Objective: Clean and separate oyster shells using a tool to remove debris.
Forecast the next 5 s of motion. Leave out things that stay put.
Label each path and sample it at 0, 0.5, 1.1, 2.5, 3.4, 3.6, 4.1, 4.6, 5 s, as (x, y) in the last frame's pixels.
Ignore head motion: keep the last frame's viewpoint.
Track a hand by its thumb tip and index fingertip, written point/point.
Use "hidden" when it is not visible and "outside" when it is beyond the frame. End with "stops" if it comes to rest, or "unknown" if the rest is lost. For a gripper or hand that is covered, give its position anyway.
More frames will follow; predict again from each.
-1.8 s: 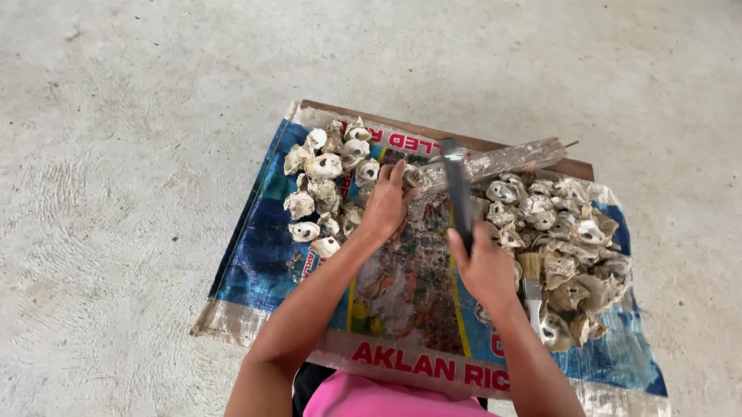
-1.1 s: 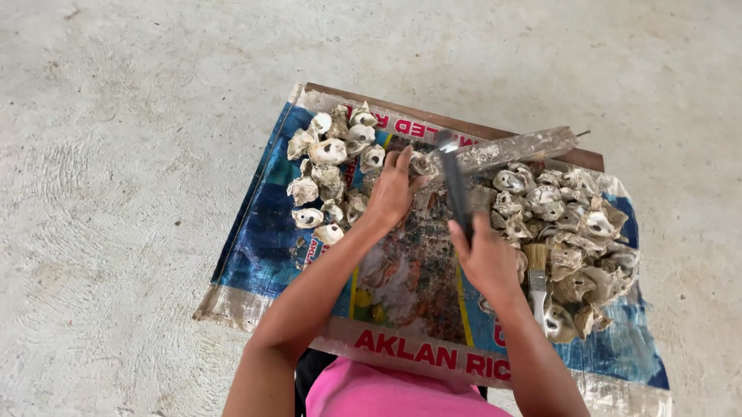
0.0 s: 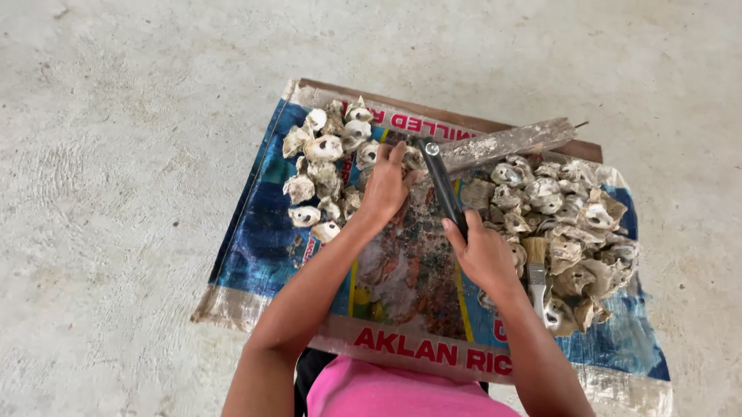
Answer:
black pipe hammer with bolt: (445, 192) (472, 178) (462, 175) (454, 180) (457, 171) (468, 167) (526, 183) (447, 192) (437, 195)
right hand: (447, 225)/(463, 222) (461, 223)/(473, 215) (457, 216)/(470, 221) (447, 220)/(459, 215) (455, 211)/(467, 212) (461, 213)/(469, 209) (511, 235)/(504, 228) (444, 229)/(455, 226) (436, 232)/(448, 230)

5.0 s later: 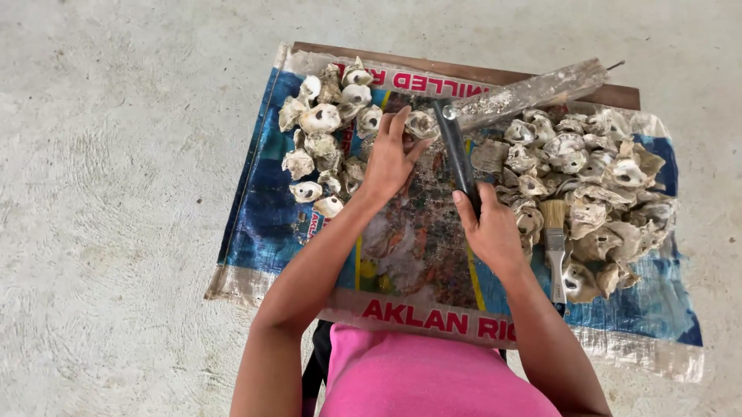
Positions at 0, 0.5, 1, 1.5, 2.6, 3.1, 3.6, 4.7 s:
black pipe hammer with bolt: (458, 156) (465, 158) (464, 162) (453, 170) (470, 177) (474, 166) (473, 177) (458, 178)
oyster shell: (420, 124) (424, 131) (426, 133) (422, 134) (426, 139) (420, 142) stops
left hand: (428, 143)/(408, 107) (426, 144)/(409, 109) (429, 147)/(409, 111) (427, 149)/(410, 117) (426, 158)/(410, 125) (418, 163)/(403, 131) (420, 163)/(405, 130) (419, 159)/(400, 125)
right hand: (458, 197)/(471, 194) (465, 197)/(477, 198) (465, 202)/(476, 195) (457, 211)/(472, 207) (458, 217)/(465, 210) (468, 206)/(478, 198) (466, 221)/(483, 208) (455, 218)/(469, 213)

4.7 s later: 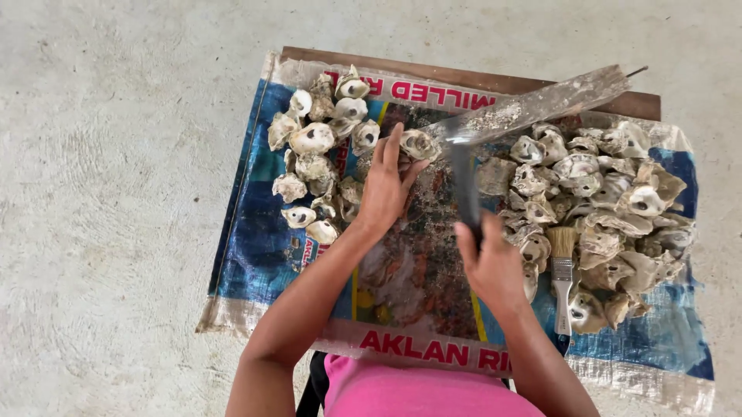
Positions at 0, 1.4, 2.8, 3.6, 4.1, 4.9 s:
black pipe hammer with bolt: (465, 183) (451, 182) (463, 183) (457, 187) (485, 184) (472, 178)

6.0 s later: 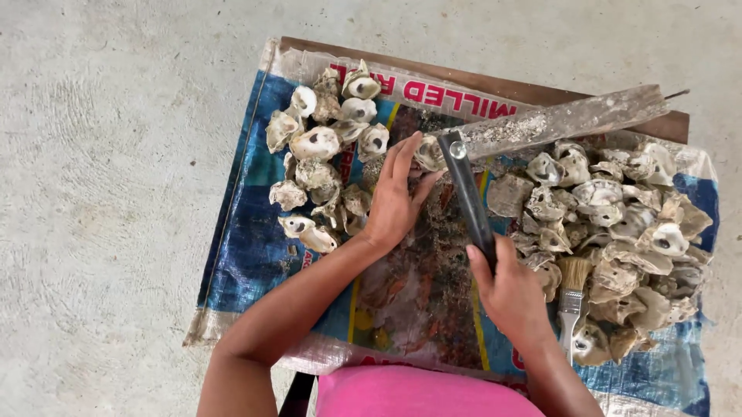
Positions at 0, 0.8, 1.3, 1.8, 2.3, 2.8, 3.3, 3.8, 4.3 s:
black pipe hammer with bolt: (467, 197) (511, 195) (496, 199) (501, 192) (498, 198) (474, 213) (479, 206) (480, 216) (479, 213)
oyster shell: (431, 153) (433, 151) (432, 154) (437, 162) (441, 180) (430, 171) (438, 164) stops
left hand: (436, 178)/(418, 134) (435, 177)/(417, 136) (434, 174)/(424, 138) (444, 182)/(422, 161) (441, 202)/(427, 178) (442, 192)/(425, 149) (445, 194)/(433, 158) (440, 193)/(421, 149) (446, 199)/(424, 148)
right hand: (472, 253)/(490, 244) (497, 258)/(505, 251) (492, 258)/(504, 243) (497, 251)/(506, 241) (499, 255)/(507, 245) (485, 266)/(501, 252) (487, 259)/(502, 253) (488, 272)/(503, 262) (488, 268)/(504, 259)

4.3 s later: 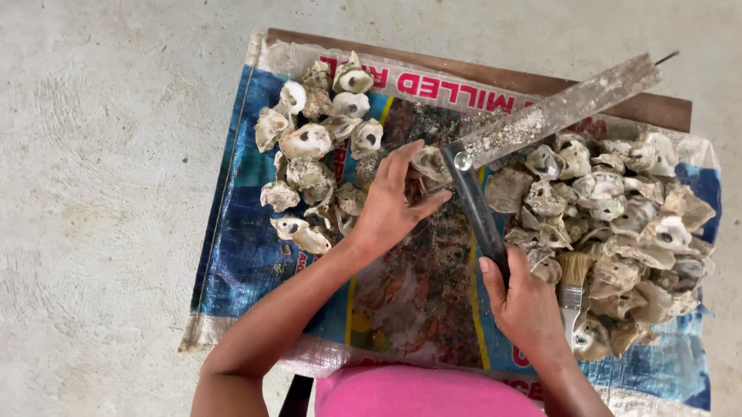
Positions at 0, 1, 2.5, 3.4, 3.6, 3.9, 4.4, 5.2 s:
black pipe hammer with bolt: (477, 208) (579, 255) (545, 230) (482, 215) (554, 250) (543, 243) (482, 214) (545, 242)
right hand: (485, 265)/(502, 255) (540, 315)/(549, 291) (524, 293)/(532, 291) (483, 273)/(502, 274) (518, 302)/(525, 294) (521, 300)/(526, 289) (480, 270)/(500, 269) (510, 290)/(524, 281)

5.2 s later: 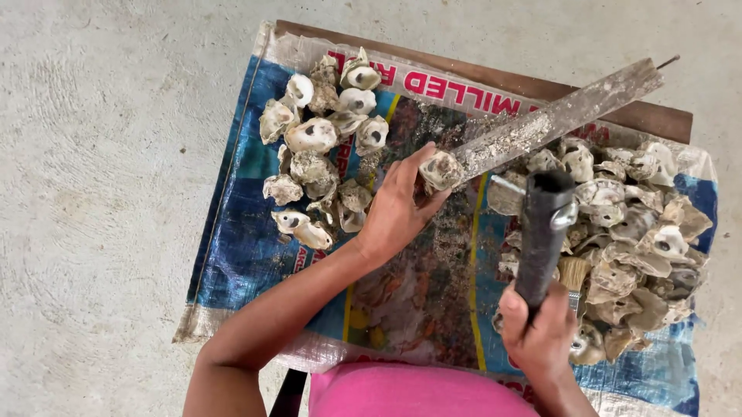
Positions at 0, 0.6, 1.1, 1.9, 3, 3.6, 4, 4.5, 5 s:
black pipe hammer with bolt: (541, 246) (480, 220) (551, 247) (487, 228) (488, 222) (491, 227) (485, 221) (580, 201) (678, 208)
oyster shell: (441, 170) (438, 174) (442, 170) (442, 174) (444, 175) (446, 173) (445, 175) (486, 224) (544, 229)
left hand: (444, 195)/(429, 145) (443, 198)/(432, 147) (444, 197)/(431, 148) (445, 196)/(432, 146) (450, 198)/(435, 148) (449, 196)/(436, 149) (448, 200)/(435, 151) (481, 251)/(486, 199) (408, 201)/(419, 186)
right hand: (507, 292)/(520, 283) (477, 272)/(499, 256) (517, 297)/(528, 284) (483, 272)/(503, 263) (487, 276)/(510, 262) (485, 274)/(509, 264) (483, 274)/(506, 266) (513, 246)/(537, 235) (583, 246)/(593, 253)

